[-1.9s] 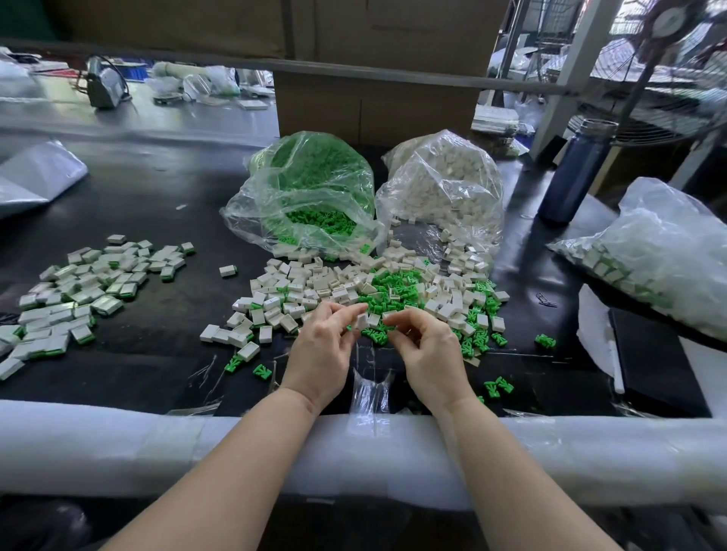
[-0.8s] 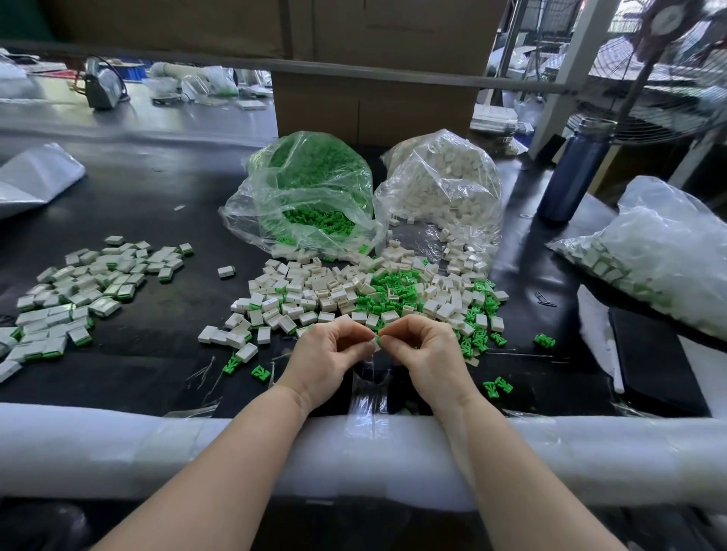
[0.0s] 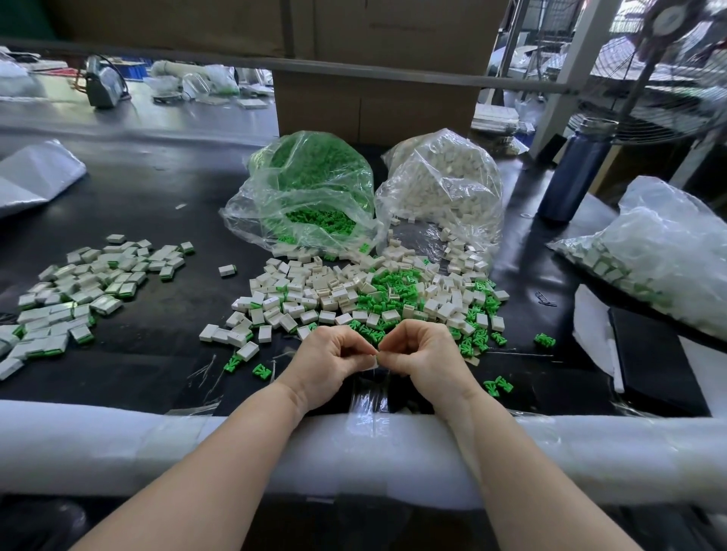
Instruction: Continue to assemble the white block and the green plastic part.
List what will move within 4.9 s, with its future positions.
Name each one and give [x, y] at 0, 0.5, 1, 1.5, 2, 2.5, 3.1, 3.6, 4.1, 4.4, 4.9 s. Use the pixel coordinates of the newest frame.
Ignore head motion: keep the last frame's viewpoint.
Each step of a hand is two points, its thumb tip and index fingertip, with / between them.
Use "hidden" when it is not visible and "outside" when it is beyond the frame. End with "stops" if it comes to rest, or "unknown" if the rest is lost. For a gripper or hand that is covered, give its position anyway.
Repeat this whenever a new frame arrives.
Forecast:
small white plastic block: [374, 361] [372, 352] [373, 344] [370, 337] [374, 341] [375, 353] [372, 341] [372, 340] hidden hidden hidden
left hand: [375, 360]/[377, 354] [379, 361]/[381, 340] [374, 340]/[383, 344] [381, 342]/[384, 330] [374, 338]/[380, 333] [376, 345]/[378, 342] [375, 341]/[382, 336] [376, 341]/[384, 336] [372, 351]/[388, 342] [373, 351]/[389, 343] [378, 355]/[391, 349]
right hand: [372, 359]/[377, 350] [378, 341]/[381, 339] [376, 336]/[378, 344] [382, 336]/[379, 330] [377, 333]/[378, 338] [375, 344]/[377, 349] [369, 343]/[375, 344] [374, 325]/[367, 332] [368, 336]/[361, 342] stops

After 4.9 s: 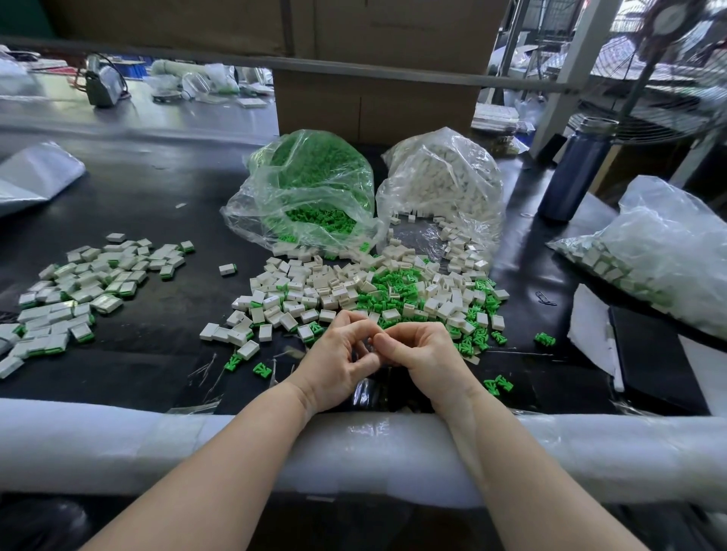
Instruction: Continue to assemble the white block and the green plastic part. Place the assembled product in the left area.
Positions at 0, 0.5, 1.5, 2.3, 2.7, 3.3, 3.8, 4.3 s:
left hand: [378, 354]/[391, 347] [375, 353]/[390, 347] [381, 342]/[388, 336] [378, 353]/[378, 342] [374, 342]/[377, 333] [326, 323]/[306, 299] [333, 323]/[323, 296] [370, 336]/[368, 300]
right hand: [371, 339]/[365, 343] [371, 336]/[366, 344] [372, 326]/[367, 335] [375, 341]/[378, 344] [378, 327]/[377, 337] [395, 322]/[396, 329] [402, 321]/[400, 326] [403, 330]/[396, 298]

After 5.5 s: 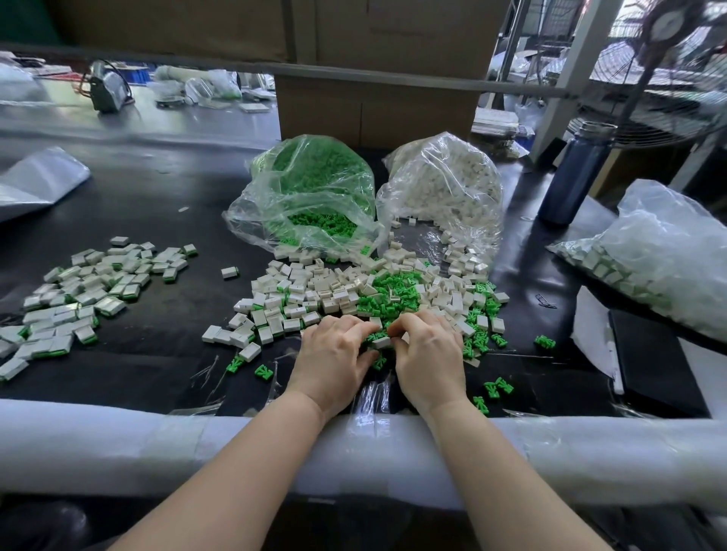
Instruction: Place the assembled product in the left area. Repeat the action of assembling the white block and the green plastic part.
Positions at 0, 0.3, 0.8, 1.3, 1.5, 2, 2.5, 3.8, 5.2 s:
small white plastic block: hidden hidden hidden [371, 331] [372, 335] [372, 344] [374, 335] [375, 354] [374, 349]
small green plastic clip: hidden hidden [375, 361] hidden hidden hidden [388, 333] [381, 349] [377, 346]
left hand: [378, 341]/[382, 310] [384, 343]/[380, 327] [362, 325]/[359, 319] [362, 329]/[370, 329] [363, 332]/[371, 335] [368, 339]/[376, 334] [374, 338]/[372, 335] [371, 350]/[380, 349] [372, 344]/[378, 350]
right hand: [396, 328]/[389, 326] [400, 329]/[393, 326] [382, 339]/[380, 338] [389, 333]/[391, 334] [389, 340]/[390, 343] [377, 339]/[372, 338] [388, 334]/[392, 326] [379, 355]/[385, 346] [377, 340]/[376, 348]

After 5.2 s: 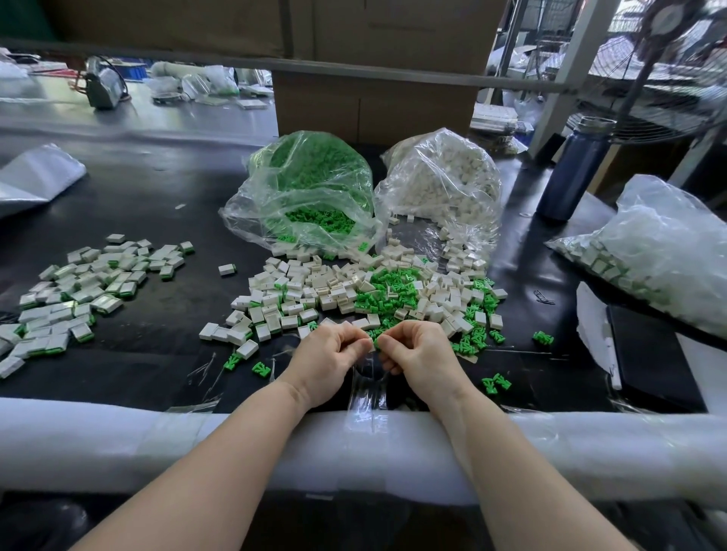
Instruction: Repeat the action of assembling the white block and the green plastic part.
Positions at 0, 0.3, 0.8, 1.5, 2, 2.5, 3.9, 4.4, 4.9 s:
left hand: [370, 340]/[375, 347] [371, 345]/[375, 349] [376, 340]/[381, 327] [369, 343]/[374, 346] [373, 339]/[378, 343] [370, 341]/[376, 336] [379, 360]/[392, 349] [385, 348]/[388, 342] [378, 344]/[383, 340]
right hand: [375, 336]/[373, 345] [374, 342]/[373, 350] [378, 335]/[376, 328] [374, 336]/[375, 344] [374, 335]/[374, 342] [373, 329]/[374, 332] [368, 339]/[364, 352] [366, 328]/[360, 339] [374, 336]/[376, 337]

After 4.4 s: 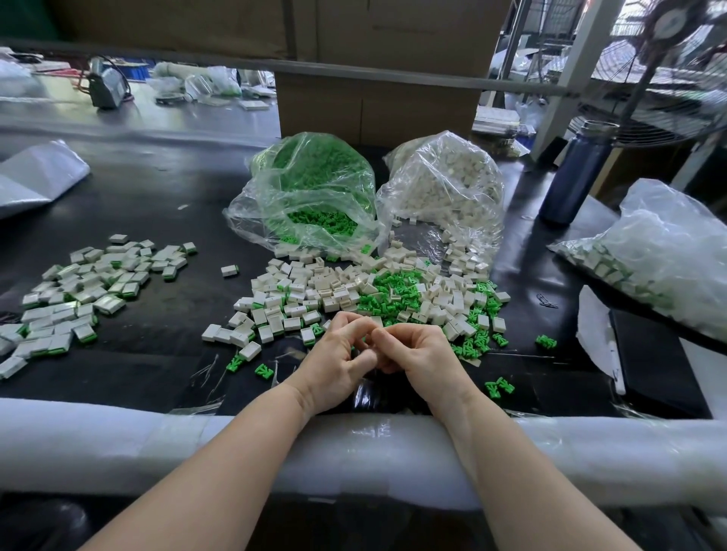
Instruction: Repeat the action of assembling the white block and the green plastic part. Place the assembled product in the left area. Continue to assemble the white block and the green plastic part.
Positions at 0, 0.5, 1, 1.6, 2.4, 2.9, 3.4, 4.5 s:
small white plastic block: hidden [375, 342] [333, 310] hidden hidden hidden hidden hidden
small green plastic clip: hidden [377, 340] [335, 310] hidden hidden hidden hidden hidden
small white plastic block: hidden hidden hidden hidden [341, 330] [374, 338] [366, 328] [372, 338]
left hand: [388, 351]/[392, 345] [381, 347]/[386, 342] [328, 310]/[333, 295] [325, 318]/[316, 300] [352, 323]/[348, 318] [375, 337]/[379, 324] [369, 329]/[374, 319] [371, 336]/[376, 333]
right hand: [370, 331]/[364, 341] [377, 338]/[380, 340] [394, 324]/[395, 329] [394, 330]/[396, 336] [392, 321]/[393, 330] [392, 329]/[391, 318] [393, 327]/[388, 320] [380, 339]/[381, 334]

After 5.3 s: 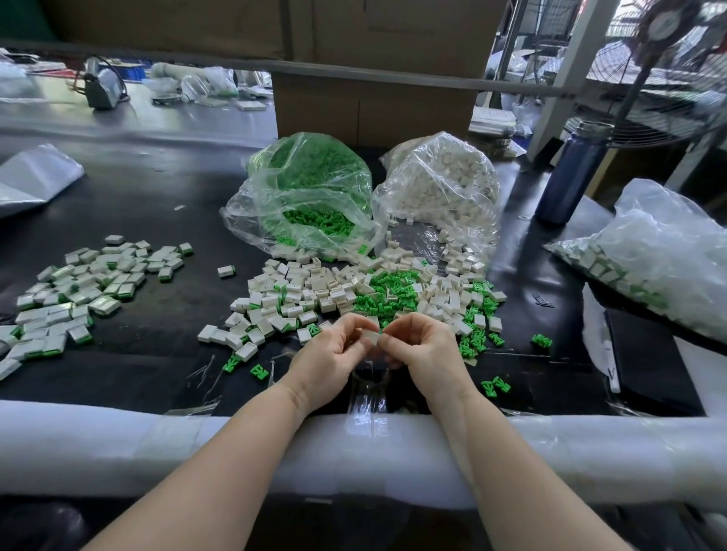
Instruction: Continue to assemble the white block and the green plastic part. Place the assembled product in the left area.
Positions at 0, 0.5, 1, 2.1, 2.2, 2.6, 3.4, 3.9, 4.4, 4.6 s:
small white plastic block: [370, 336] [373, 339] [370, 336] hidden hidden hidden hidden [370, 342] [361, 327] [329, 311]
small green plastic clip: [376, 334] [378, 337] hidden hidden hidden hidden hidden [372, 340] [361, 329] [331, 310]
left hand: [371, 339]/[381, 333] [371, 335]/[379, 349] [371, 338]/[379, 338] [372, 351]/[386, 341] [374, 352]/[387, 341] [373, 360]/[390, 348] [372, 355]/[386, 347] [377, 346]/[377, 345] [359, 330]/[361, 317] [324, 311]/[332, 291]
right hand: [372, 339]/[382, 338] [378, 334]/[379, 340] [373, 334]/[377, 341] [364, 337]/[356, 343] [365, 338]/[358, 343] [365, 346]/[361, 349] [364, 339]/[360, 349] [372, 340]/[376, 342] [379, 327]/[384, 339] [379, 329]/[385, 341]

